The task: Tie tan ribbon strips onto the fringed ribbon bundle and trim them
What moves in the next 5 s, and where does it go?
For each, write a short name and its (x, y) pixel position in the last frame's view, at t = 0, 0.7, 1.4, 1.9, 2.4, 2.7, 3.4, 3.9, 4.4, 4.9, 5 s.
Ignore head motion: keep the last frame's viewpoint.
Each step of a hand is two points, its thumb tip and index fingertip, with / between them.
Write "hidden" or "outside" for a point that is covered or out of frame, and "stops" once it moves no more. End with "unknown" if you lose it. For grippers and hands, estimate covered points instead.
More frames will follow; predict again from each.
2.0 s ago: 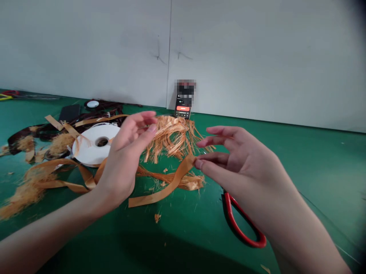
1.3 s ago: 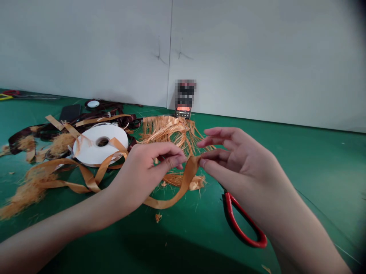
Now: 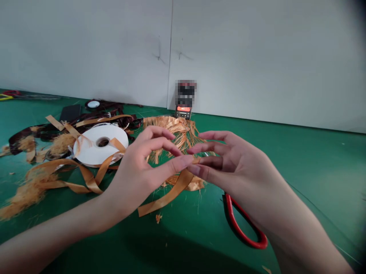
short tan ribbon strip: (176, 190) (163, 187) (170, 187) (181, 162) (180, 164) (188, 166) (179, 180) (179, 177) (177, 182) (171, 179) (171, 179)
left hand: (190, 154)/(180, 161) (191, 159)/(187, 163) (192, 156)/(186, 144) (192, 165)/(183, 152) (193, 169)/(183, 154) (188, 162)/(184, 152) (190, 168)/(196, 159) (194, 162)/(190, 167) (191, 163)/(183, 168) (192, 158)/(187, 167) (191, 158)/(186, 167)
right hand: (187, 161)/(201, 139) (193, 158)/(201, 138) (194, 156)/(203, 140) (191, 157)/(201, 141) (191, 150)/(203, 138) (198, 145)/(206, 136) (189, 158)/(191, 147) (195, 152)/(197, 145) (200, 144)/(203, 139) (197, 147)/(199, 143) (196, 147)/(199, 143)

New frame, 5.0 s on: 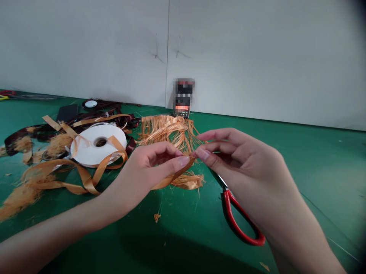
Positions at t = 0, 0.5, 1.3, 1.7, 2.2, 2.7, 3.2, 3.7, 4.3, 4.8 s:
short tan ribbon strip: (170, 178) (172, 177) (176, 172) (176, 167) (180, 154) (173, 156) (170, 157) (175, 163) (163, 172) (160, 174)
left hand: (190, 157)/(185, 166) (187, 158)/(181, 167) (186, 153)/(183, 157) (178, 144)/(182, 154) (190, 158)/(184, 147) (185, 161)/(177, 152) (186, 161)/(181, 152) (190, 165)/(185, 157) (183, 172)/(188, 170) (172, 169)/(183, 172)
right hand: (195, 146)/(198, 141) (197, 145)/(202, 142) (188, 153)/(196, 139) (189, 153)/(197, 141) (208, 130)/(201, 128) (180, 152)/(189, 136) (185, 143)/(194, 137) (191, 146)/(207, 143) (202, 163)/(224, 161) (221, 170)/(221, 165)

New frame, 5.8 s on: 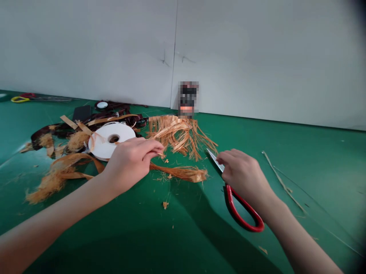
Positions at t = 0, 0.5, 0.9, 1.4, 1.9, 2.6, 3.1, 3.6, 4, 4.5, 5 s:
short tan ribbon strip: (160, 155) (184, 149) (190, 145) (179, 148) (178, 152) (174, 158) (177, 161) (177, 160) (178, 161) stops
left hand: (155, 149)/(164, 152) (182, 147)/(184, 149) (186, 143)/(189, 145) (180, 133)/(179, 135) (184, 134)/(186, 142) (189, 146)/(184, 147) (195, 151)/(186, 152) (194, 149)/(186, 150) (196, 152)/(187, 152) (196, 152)/(188, 152) (196, 155)/(189, 154)
right hand: (227, 165)/(215, 167) (189, 153)/(190, 152) (195, 145)/(187, 148) (198, 145)/(191, 145) (191, 142)/(185, 147) (197, 137)/(196, 143) (197, 135)/(197, 130) (203, 135)/(205, 125) (199, 142)/(199, 129) (191, 136)/(196, 129) (202, 137)/(202, 131)

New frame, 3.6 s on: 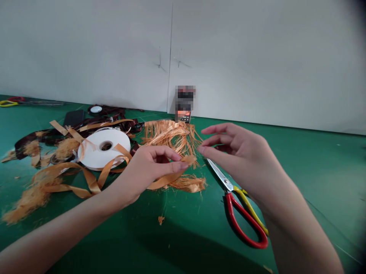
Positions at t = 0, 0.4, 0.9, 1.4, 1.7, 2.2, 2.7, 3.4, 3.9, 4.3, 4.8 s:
short tan ribbon strip: (170, 178) (171, 179) (171, 179) (171, 182) (171, 183) (171, 178) (185, 159) (169, 177) (165, 179) (161, 182) (165, 184)
left hand: (190, 165)/(181, 165) (193, 168)/(182, 167) (192, 168)/(183, 167) (192, 172)/(184, 169) (193, 172)/(185, 171) (188, 164)/(182, 164) (179, 160)/(182, 166) (185, 152)/(183, 159) (186, 160)/(183, 150) (187, 166)/(186, 157) (191, 171)/(187, 161)
right hand: (200, 148)/(201, 136) (195, 156)/(196, 141) (186, 151)/(192, 140) (199, 150)/(199, 143) (206, 148)/(206, 145) (188, 157)/(203, 137) (190, 162)/(193, 140) (185, 159)/(190, 141) (197, 153)/(194, 145) (186, 165)/(186, 167) (191, 152)/(195, 162)

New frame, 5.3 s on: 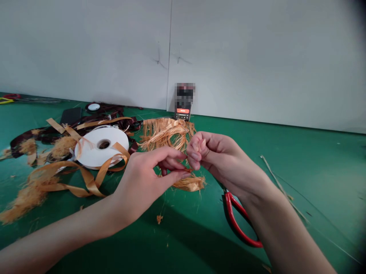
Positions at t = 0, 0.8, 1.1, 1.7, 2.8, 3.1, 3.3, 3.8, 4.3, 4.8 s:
short tan ribbon strip: (177, 172) (177, 169) (177, 163) (179, 165) (166, 183) (170, 188) (168, 186) (173, 189) (174, 187) (193, 190)
left hand: (187, 172)/(186, 163) (182, 166)/(183, 163) (176, 158)/(175, 151) (174, 160)/(175, 161) (179, 152)/(174, 146) (168, 137)/(164, 133) (181, 155)/(177, 146) (171, 139)/(166, 138) (181, 150)/(181, 156) (182, 151)/(181, 157)
right hand: (188, 145)/(200, 156) (199, 151)/(202, 156) (191, 160)/(186, 159) (190, 162)/(186, 170) (178, 158)/(182, 148) (179, 157)/(184, 148) (180, 158)/(183, 149) (183, 160)/(186, 151) (174, 160)/(181, 156) (177, 160)/(180, 168)

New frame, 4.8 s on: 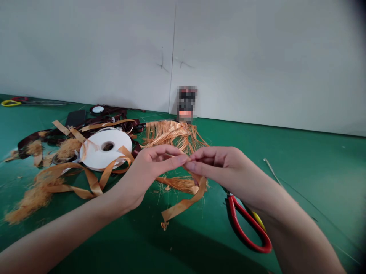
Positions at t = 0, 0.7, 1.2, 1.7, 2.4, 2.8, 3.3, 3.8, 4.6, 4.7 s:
short tan ribbon strip: (200, 193) (208, 194) (208, 193) (209, 193) (208, 192) stops
left hand: (188, 155)/(187, 161) (184, 152)/(185, 159) (184, 165)/(176, 171) (184, 160)/(182, 162) (183, 158)/(184, 162) (179, 148)/(180, 154) (179, 147)/(178, 156) (173, 146)/(172, 157) (160, 140)/(160, 150) (159, 138)/(160, 147)
right hand: (184, 164)/(186, 172) (190, 165)/(193, 173) (189, 168)/(196, 178) (191, 166)/(197, 174) (190, 162)/(196, 170) (190, 165)/(197, 171) (189, 168)/(197, 173) (192, 161)/(199, 172) stops

